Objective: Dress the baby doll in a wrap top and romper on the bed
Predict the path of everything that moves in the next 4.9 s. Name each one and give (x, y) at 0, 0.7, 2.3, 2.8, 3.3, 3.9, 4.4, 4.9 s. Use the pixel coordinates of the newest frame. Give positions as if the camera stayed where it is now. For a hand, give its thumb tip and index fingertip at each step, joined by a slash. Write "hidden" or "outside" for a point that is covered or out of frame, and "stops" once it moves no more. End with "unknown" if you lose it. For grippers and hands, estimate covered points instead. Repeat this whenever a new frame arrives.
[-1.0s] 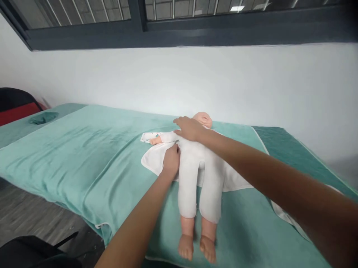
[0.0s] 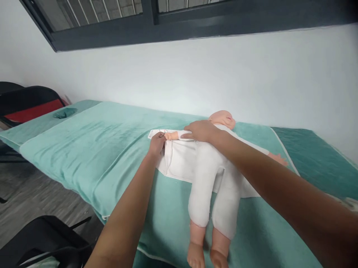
baby doll: (217, 158) (215, 159) (201, 153) stops
white printed wrap top: (210, 164) (207, 162) (209, 154) (204, 153) (201, 153) (205, 151) stops
left hand: (169, 138)/(167, 138) (178, 140)/(177, 142) (197, 119)/(196, 123) unknown
right hand: (181, 136)/(190, 137) (181, 137)/(187, 136) (221, 143)/(224, 131) (220, 143)/(223, 132) stops

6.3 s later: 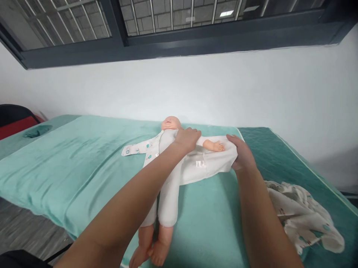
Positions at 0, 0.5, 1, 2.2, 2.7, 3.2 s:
baby doll: (166, 158) (166, 157) (167, 159) (156, 167) stops
white printed wrap top: (187, 158) (184, 158) (181, 158) (167, 154) (166, 156) (171, 156)
left hand: (190, 141)/(195, 140) (193, 147)/(195, 143) (199, 146)/(199, 139) (144, 175)/(147, 167) (146, 188)/(146, 173) (148, 186)/(151, 180)

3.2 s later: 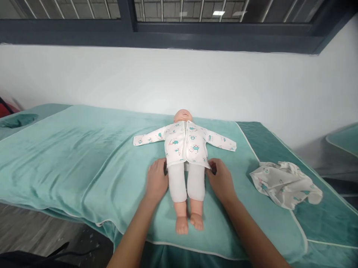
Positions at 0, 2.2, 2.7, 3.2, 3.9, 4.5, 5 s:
white printed baby pants: (285, 183) (285, 183) (289, 178) (239, 158) (218, 132) (174, 162) (191, 192)
left hand: (167, 170)/(169, 165) (171, 144)/(169, 140) (168, 172)/(166, 167) (239, 241)/(223, 180) (196, 193)/(189, 170) unknown
right hand: (208, 169)/(209, 165) (225, 164)/(223, 155) (284, 191)/(284, 187) unknown

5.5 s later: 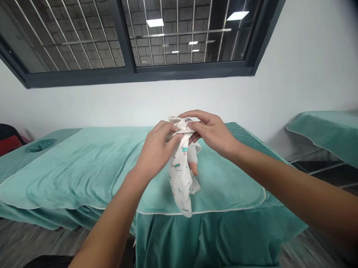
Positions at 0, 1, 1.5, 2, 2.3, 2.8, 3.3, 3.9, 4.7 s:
white printed baby pants: (182, 162) (192, 166) (188, 160) (191, 158) (185, 160) (184, 156) (187, 152) (190, 153) (199, 169)
left hand: (180, 135)/(180, 135) (191, 131)/(185, 136) (182, 124)/(180, 131) (190, 138)/(188, 141) (184, 136)/(187, 137) (185, 142)/(187, 140) (186, 138)/(188, 136) (193, 142)/(195, 140) (196, 164)/(197, 169)
right hand: (188, 125)/(179, 120) (197, 113)/(201, 121) (188, 146)/(189, 148) (189, 133)/(186, 137) (186, 151)/(185, 154) (184, 148)/(176, 149) (188, 136)/(182, 140) (191, 148)/(188, 148) (197, 170)/(195, 175)

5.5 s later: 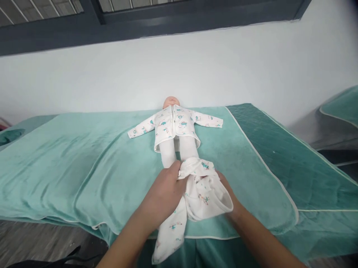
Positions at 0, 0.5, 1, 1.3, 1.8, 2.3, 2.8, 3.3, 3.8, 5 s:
white printed baby pants: (193, 195) (188, 167) (186, 149) (186, 148) (181, 151) (181, 155) (181, 153) (180, 152) (180, 155) (182, 156)
left hand: (189, 173)/(185, 182) (184, 142)/(184, 145) (179, 127)/(181, 127) (178, 129)/(182, 126) (175, 128)/(173, 130) (171, 137)/(170, 137) (169, 141)/(170, 139) (168, 138)/(170, 139) (168, 136)/(166, 136) (172, 140)/(174, 141)
right hand: (197, 174)/(197, 177) (197, 148)/(202, 151) unknown

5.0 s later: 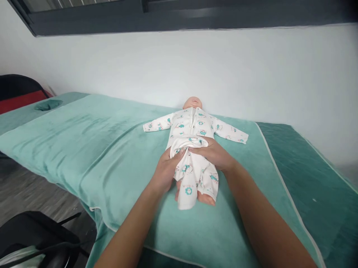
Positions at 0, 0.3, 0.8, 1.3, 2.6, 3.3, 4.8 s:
white printed baby pants: (194, 170) (196, 181) (195, 191) (192, 191) (188, 169) (188, 171) (189, 175)
left hand: (187, 149)/(189, 150) (188, 172)/(190, 174) (183, 204)/(183, 197) (176, 201)/(178, 199) (171, 139)/(170, 140) (168, 152)/(170, 146) (149, 127)/(152, 130)
right hand: (188, 149)/(182, 141) (186, 166)/(187, 161) (190, 172)/(190, 172) (186, 175)/(196, 173) (188, 158)/(186, 158) (189, 151)/(187, 149) (208, 133)/(210, 138)

